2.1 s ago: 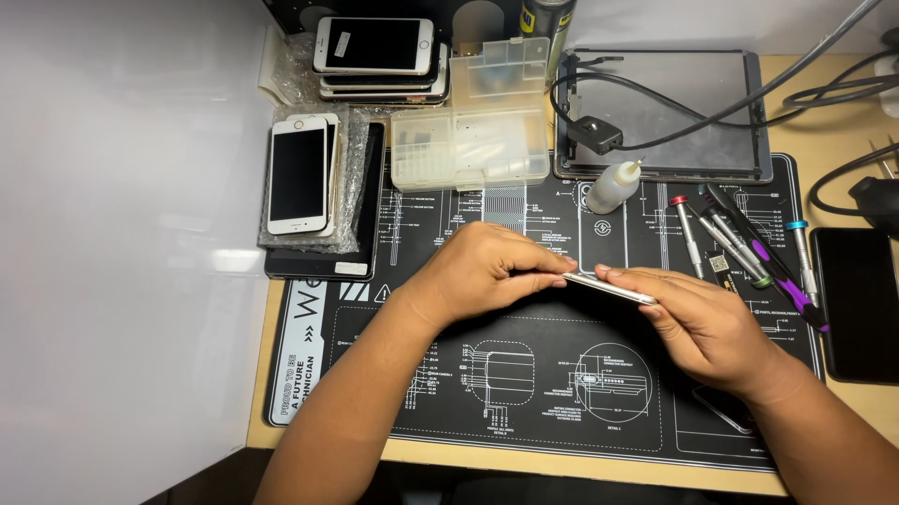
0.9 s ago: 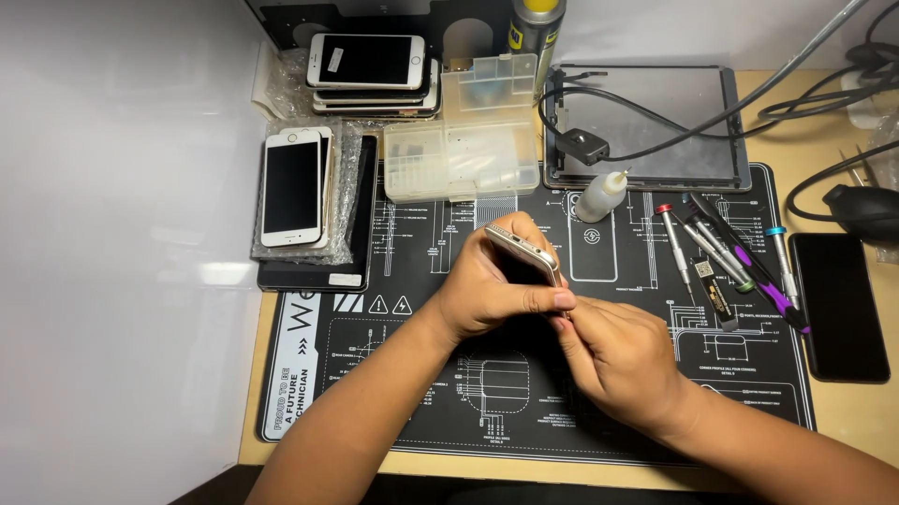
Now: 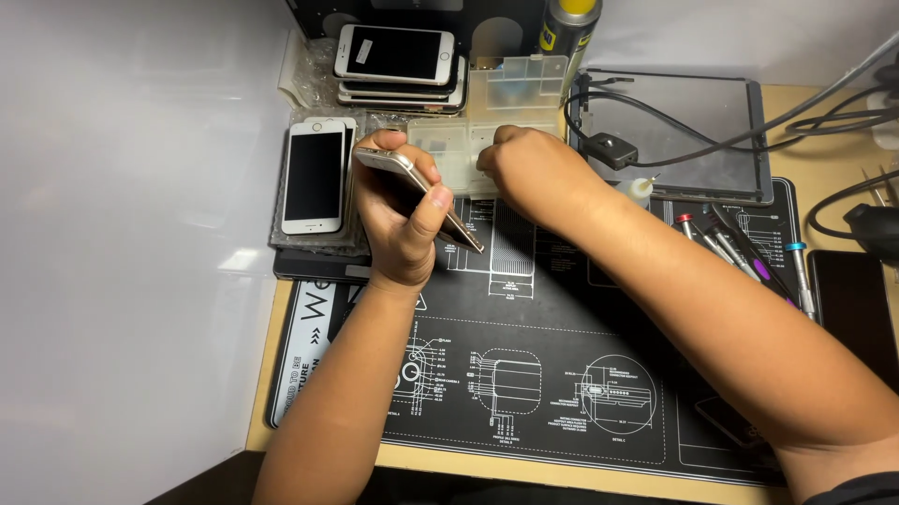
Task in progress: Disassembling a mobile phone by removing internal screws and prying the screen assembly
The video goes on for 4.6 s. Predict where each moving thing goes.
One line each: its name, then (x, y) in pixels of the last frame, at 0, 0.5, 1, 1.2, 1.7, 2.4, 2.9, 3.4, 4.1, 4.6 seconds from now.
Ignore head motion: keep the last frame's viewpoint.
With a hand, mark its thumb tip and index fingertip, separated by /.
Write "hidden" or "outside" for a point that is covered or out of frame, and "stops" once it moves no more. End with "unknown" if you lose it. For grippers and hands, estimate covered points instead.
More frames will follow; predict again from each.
white iPhone: (419, 201) (424, 197) (461, 208) (476, 212) (485, 214) (501, 221) (506, 224) (507, 228) (521, 237) (534, 249)
silver screwdriver with black cap: (745, 250) (745, 250) (745, 250) (745, 250) (745, 250) (745, 250) (743, 245) (776, 225) (671, 247) (721, 241)
left hand: (443, 184)/(395, 141) (451, 182)/(403, 141) (490, 201)/(445, 152) (511, 214)/(470, 162) (525, 225)/(485, 167) (541, 233)/(507, 169) (545, 238)/(511, 171) (546, 239)/(514, 184) (567, 247)/(527, 197) (571, 255)/(536, 205)
right hand: (495, 171)/(499, 179) (489, 170)/(483, 172) (559, 264)/(573, 262) (582, 271)/(578, 264) (722, 266)/(721, 276) (733, 251)/(735, 258) (728, 252)/(736, 256) (741, 224)/(762, 206) (629, 251)/(668, 211) (648, 257)/(733, 201)

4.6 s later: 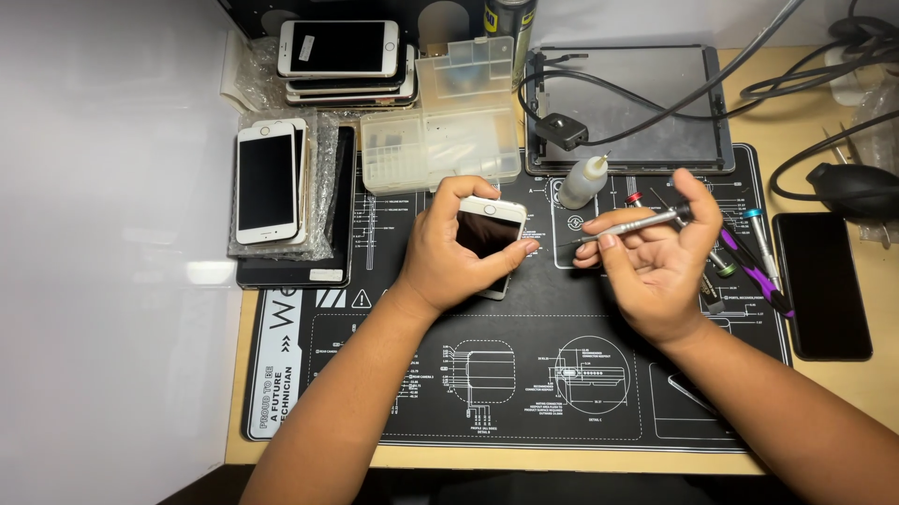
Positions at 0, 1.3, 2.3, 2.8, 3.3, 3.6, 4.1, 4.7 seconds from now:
white iPhone: (490, 240) (523, 263) (527, 265) (526, 256) (524, 283) (538, 289) stops
silver screwdriver with black cap: (632, 226) (596, 249) (580, 258) (589, 245) (667, 202) (658, 219) (634, 219) (635, 215)
left hand: (528, 243)/(488, 195) (544, 274)/(530, 223) (551, 275)/(542, 218) (550, 264)/(543, 223) (562, 295)/(544, 250) (573, 310)/(559, 262) stops
right hand: (608, 238)/(684, 175) (576, 250)/(563, 257) (566, 253)/(559, 259) (572, 239)/(557, 239) (641, 221)/(661, 181) (612, 236)/(745, 174) (607, 235)/(714, 169) (619, 231)/(695, 154)

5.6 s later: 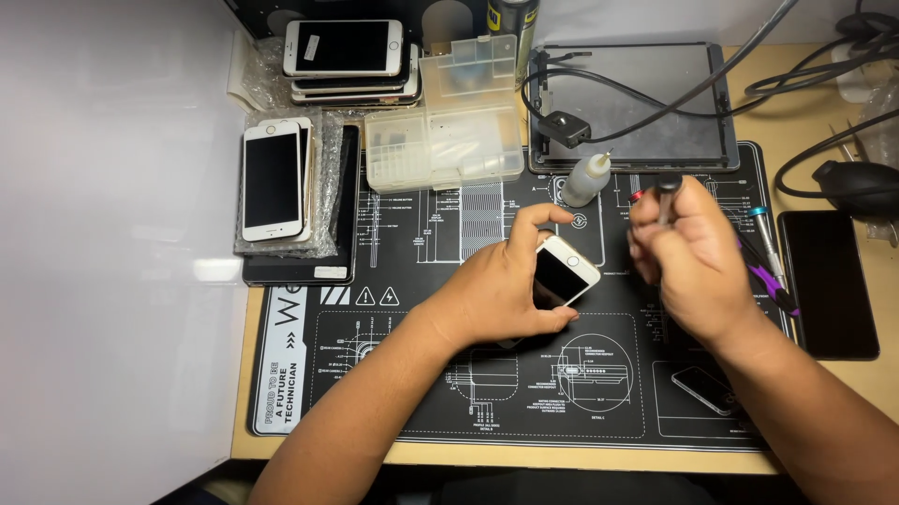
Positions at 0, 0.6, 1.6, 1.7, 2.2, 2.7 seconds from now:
silver screwdriver with black cap: (666, 208) (650, 235) (676, 217) stops
left hand: (569, 318)/(563, 223) (548, 320)/(547, 248) (482, 314)/(490, 252) stops
right hand: (647, 230)/(644, 220) (607, 259)/(661, 257) (676, 223)/(679, 215) (672, 220)/(678, 209) stops

